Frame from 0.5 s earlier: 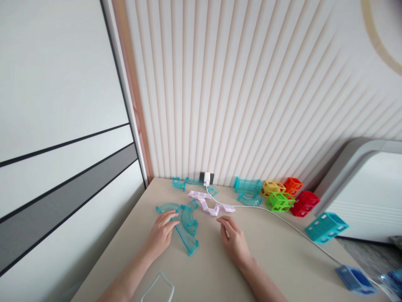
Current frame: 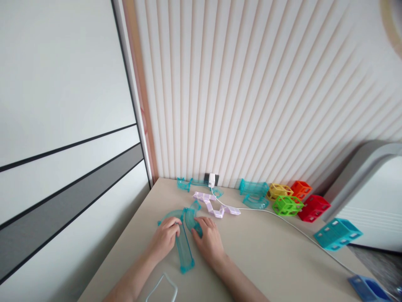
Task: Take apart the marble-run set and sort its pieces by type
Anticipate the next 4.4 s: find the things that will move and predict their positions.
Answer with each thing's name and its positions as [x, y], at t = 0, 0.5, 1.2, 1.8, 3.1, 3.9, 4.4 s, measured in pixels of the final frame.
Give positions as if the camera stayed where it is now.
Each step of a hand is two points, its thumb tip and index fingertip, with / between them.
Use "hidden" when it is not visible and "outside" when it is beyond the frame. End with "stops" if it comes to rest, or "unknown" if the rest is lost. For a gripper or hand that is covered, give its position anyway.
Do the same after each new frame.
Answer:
teal curved track piece: [193, 216] [196, 218] [197, 217] [207, 228] [255, 197] [256, 200] [256, 200]
long teal wavy track piece: [184, 250] [194, 246] stops
left hand: [173, 228]/[178, 237] [175, 227]/[179, 236] [191, 248]/[199, 228] [187, 230]/[191, 214] [248, 194]/[247, 190] [250, 197]/[247, 193] unknown
right hand: [194, 229]/[191, 220] [202, 224]/[198, 220] [202, 229]/[200, 230] [218, 230]/[213, 228] [268, 196]/[262, 192] [271, 198]/[267, 200] [274, 200]/[269, 200]

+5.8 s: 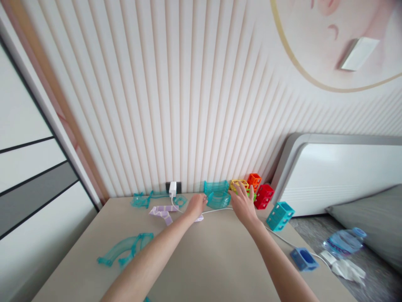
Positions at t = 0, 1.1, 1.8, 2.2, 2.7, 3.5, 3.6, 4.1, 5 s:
teal curved track piece: [143, 241] [146, 255] [155, 250] [166, 250] [214, 194] [218, 196] stops
left hand: [210, 201]/[207, 197] [137, 252]/[146, 239] [137, 251]/[143, 233] [148, 247]/[154, 238] [199, 198]/[202, 195] [211, 197]/[208, 193] [211, 197]/[209, 193] [211, 199]/[208, 195] [150, 219]/[157, 215]
right hand: [234, 196]/[228, 193] [159, 269]/[150, 262] [172, 260]/[163, 251] [183, 252]/[175, 241] [225, 193]/[220, 189] [230, 194]/[227, 191] [230, 194]/[227, 191] [232, 194]/[228, 192] [174, 253]/[167, 252]

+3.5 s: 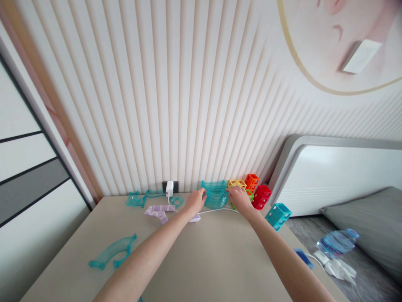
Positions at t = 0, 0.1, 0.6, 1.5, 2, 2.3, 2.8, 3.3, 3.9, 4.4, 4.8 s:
long teal wavy track piece: [120, 264] [120, 264] [120, 264] [120, 264] [137, 268] [154, 245] [163, 247] [164, 253] [161, 257] stops
left hand: [208, 197]/[206, 193] [209, 197]/[207, 193] [209, 199]/[206, 195] [146, 219]/[153, 216] [121, 228]/[128, 225] [124, 231]/[132, 227] [148, 260]/[156, 241] [150, 265]/[159, 251] [141, 231]/[146, 229] unknown
right hand: [229, 194]/[225, 191] [229, 195]/[225, 192] [230, 195]/[226, 192] [171, 255]/[163, 254] outside/[130, 290] [164, 260]/[157, 256] [182, 235]/[178, 234] [173, 245]/[175, 235] [171, 251]/[174, 244] stops

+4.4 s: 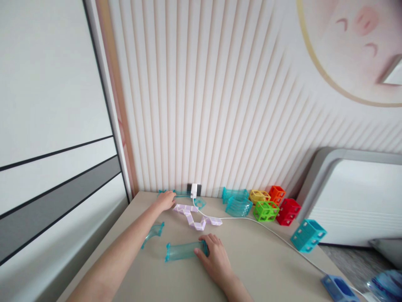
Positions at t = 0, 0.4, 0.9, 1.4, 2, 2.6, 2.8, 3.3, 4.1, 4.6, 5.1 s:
long teal wavy track piece: [187, 251] [186, 252] [185, 253] [186, 253] [186, 254] [189, 258] [189, 258] [191, 257] [192, 256] [193, 260] [198, 263]
long teal wavy track piece: [182, 195] [181, 198] [180, 195] [178, 199] [169, 184] [186, 236] [191, 250] [191, 250] [192, 251] [208, 249] [206, 233]
right hand: [197, 249]/[198, 243] [196, 249]/[197, 242] [197, 249]/[197, 242] [197, 248]/[197, 242] [197, 248]/[197, 241] [211, 245]/[211, 226] [208, 260]/[210, 229] [208, 252]/[208, 238] [208, 262]/[208, 243] [225, 233]/[220, 224] [202, 240]/[204, 216]

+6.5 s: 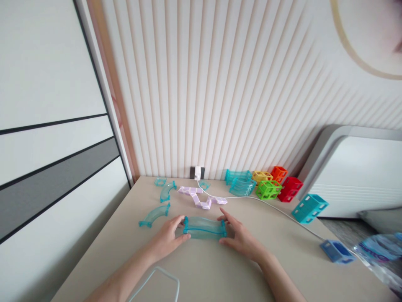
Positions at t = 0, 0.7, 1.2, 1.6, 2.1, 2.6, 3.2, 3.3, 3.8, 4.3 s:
long teal wavy track piece: [205, 224] [204, 222] [204, 222] [203, 222] [204, 223] [205, 223] [221, 227] [210, 231] [204, 222] [206, 220]
left hand: [188, 234]/[187, 219] [187, 233]/[185, 218] [187, 232]/[186, 218] [187, 232]/[186, 219] [187, 234]/[186, 219] [188, 237]/[188, 223] [195, 242]/[192, 231] [194, 242]/[193, 231] [190, 234]/[191, 229] [190, 237]/[192, 222]
right hand: [221, 241]/[218, 210] [221, 237]/[217, 219] [222, 234]/[218, 217] [221, 234]/[218, 217] [221, 237]/[217, 219] [221, 231]/[218, 216] [219, 227]/[223, 220] [208, 229]/[208, 227] [193, 230]/[185, 221] [194, 234]/[184, 224]

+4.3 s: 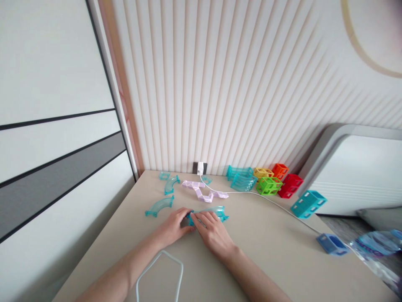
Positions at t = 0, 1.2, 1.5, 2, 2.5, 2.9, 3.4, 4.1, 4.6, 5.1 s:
teal curved track piece: [160, 205] [160, 205] [160, 205] [162, 205] [183, 206] [224, 190] [246, 176] [244, 171] [250, 168] [246, 171]
long teal wavy track piece: [207, 218] [205, 220] [238, 200] [256, 203] stops
long teal wavy track piece: [209, 212] [205, 213] [239, 195] [257, 198] stops
left hand: [193, 227]/[195, 213] [191, 224]/[193, 209] [184, 212]/[188, 203] [155, 214]/[156, 205] [171, 218]/[175, 205] [215, 193]/[211, 179] [240, 177]/[234, 177] [244, 180]/[240, 165] [243, 169]/[240, 163] [237, 173]/[241, 171]
right hand: [197, 224]/[187, 214] [224, 223]/[221, 206] [254, 208]/[252, 196] [268, 208]/[271, 197] [232, 218]/[228, 204] [229, 203]/[230, 190] [249, 187]/[252, 177] [248, 172]/[244, 162] [260, 166]/[256, 163] [259, 175]/[255, 172]

